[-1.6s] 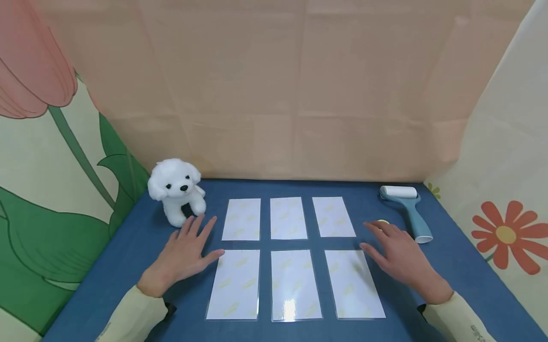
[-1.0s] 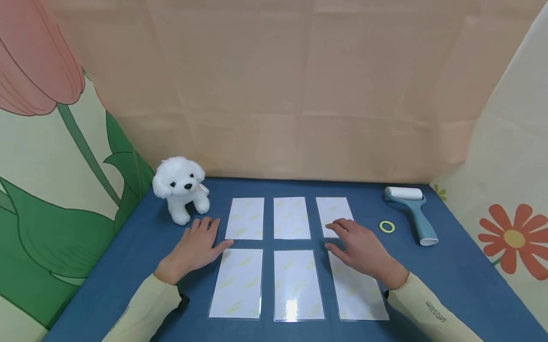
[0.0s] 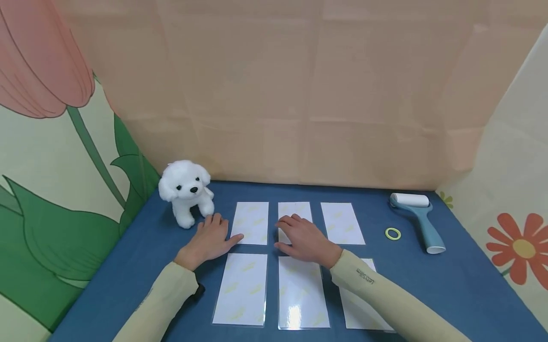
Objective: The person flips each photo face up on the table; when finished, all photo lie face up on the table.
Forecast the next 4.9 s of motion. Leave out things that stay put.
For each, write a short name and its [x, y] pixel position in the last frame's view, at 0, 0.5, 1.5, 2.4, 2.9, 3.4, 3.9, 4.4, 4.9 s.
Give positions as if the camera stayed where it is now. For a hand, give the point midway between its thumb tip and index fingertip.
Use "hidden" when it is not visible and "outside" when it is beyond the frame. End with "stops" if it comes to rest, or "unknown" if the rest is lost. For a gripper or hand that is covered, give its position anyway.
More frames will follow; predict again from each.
green forest photo: [251, 222] [251, 222] [251, 223] [267, 214] [274, 212] [282, 209] [281, 203] stops
left hand: [230, 230] [230, 228] [233, 224] [257, 201] [265, 221] [267, 219] [263, 217] stops
right hand: [272, 237] [265, 233] [263, 234] [264, 208] [275, 206] [290, 208] [294, 208] [295, 214] [293, 219]

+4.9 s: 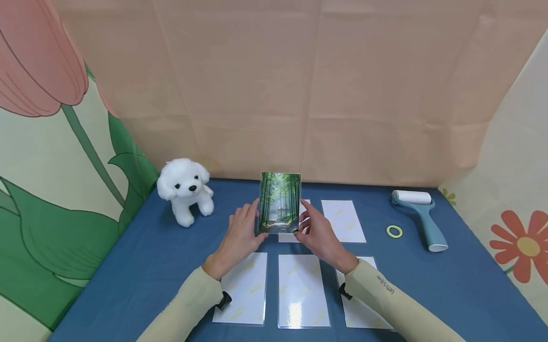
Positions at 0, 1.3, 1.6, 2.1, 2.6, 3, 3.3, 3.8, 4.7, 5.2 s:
green forest photo: [280, 202] [252, 213] [251, 214] stops
car at sunset photo: [291, 237] [291, 237] [291, 237] [291, 237] [291, 237] [291, 237] [291, 237] [291, 237] [291, 237] [303, 219]
left hand: [260, 217] [234, 229] [233, 230] [233, 232] [233, 230] [240, 222] [253, 225] [273, 230] [279, 241] [278, 230]
right hand: [293, 217] [262, 231] [262, 234] [262, 237] [266, 231] [278, 223] [296, 226] [314, 231] [310, 234] [308, 233]

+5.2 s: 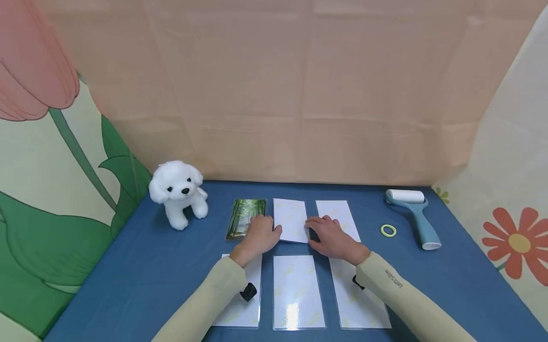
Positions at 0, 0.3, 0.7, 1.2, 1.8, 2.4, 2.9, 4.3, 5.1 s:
car at sunset photo: [290, 220] [295, 215] [305, 215] [311, 212] [313, 205] [303, 202] [300, 203] [292, 213] [290, 218]
left hand: [273, 231] [282, 212] [297, 211] [304, 228] [301, 226] [286, 219] [282, 218] [276, 227] [275, 237]
right hand: [303, 234] [297, 223] [301, 210] [314, 207] [322, 206] [318, 209] [317, 216] [305, 227] [302, 236]

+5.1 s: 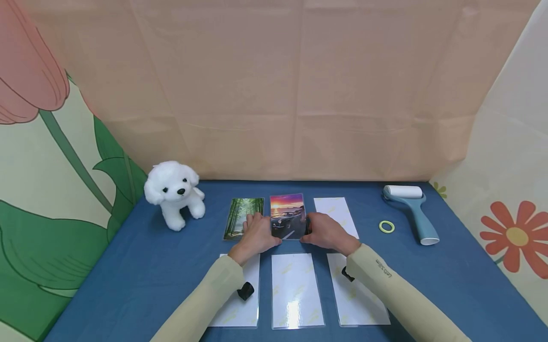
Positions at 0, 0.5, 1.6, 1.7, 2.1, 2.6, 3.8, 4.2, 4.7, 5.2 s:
animal in autumn leaves photo: [336, 218] [336, 218] [336, 218] [336, 218] [336, 218] [336, 218] [336, 218] [336, 212] [346, 207] [349, 210]
left hand: [273, 236] [273, 237] [296, 231] [300, 232] [313, 238] [320, 244] [322, 237] [326, 220] [342, 215] [351, 225]
right hand: [300, 234] [301, 235] [326, 226] [331, 227] [346, 227] [352, 230] [349, 230] [341, 223] [346, 209] [348, 209]

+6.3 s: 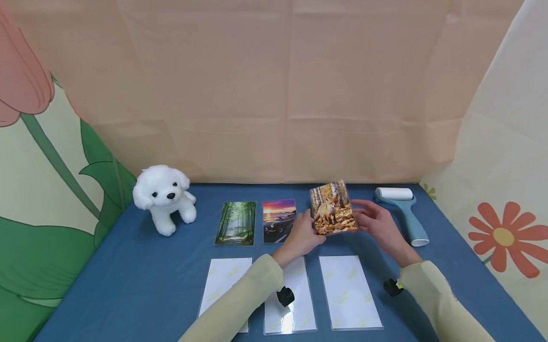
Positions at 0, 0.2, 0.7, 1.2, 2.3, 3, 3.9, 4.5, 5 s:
animal in autumn leaves photo: [333, 208] [330, 209] [329, 209] [328, 206] [325, 219] stops
left hand: [314, 222] [312, 222] [311, 221] [310, 220] [311, 243] [310, 245] [308, 232] [292, 245] [273, 259]
right hand: [349, 207] [348, 211] [345, 220] [342, 221] [338, 230] [337, 232] [330, 233] [318, 246] [306, 261]

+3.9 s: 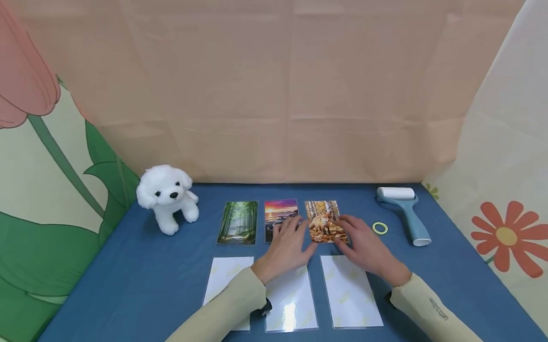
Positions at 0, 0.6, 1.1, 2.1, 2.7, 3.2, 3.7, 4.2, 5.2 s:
white-backed laminated photo: [229, 291] [229, 291] [229, 291] [229, 291] [229, 291] [229, 291] [229, 292] [228, 289] [259, 292]
left hand: [309, 231] [294, 245] [275, 258] [226, 288] [205, 297] [205, 298] [207, 299] [206, 286] [252, 292]
right hand: [331, 233] [320, 246] [307, 260] [267, 296] [248, 303] [246, 305] [246, 307] [241, 304] [257, 272]

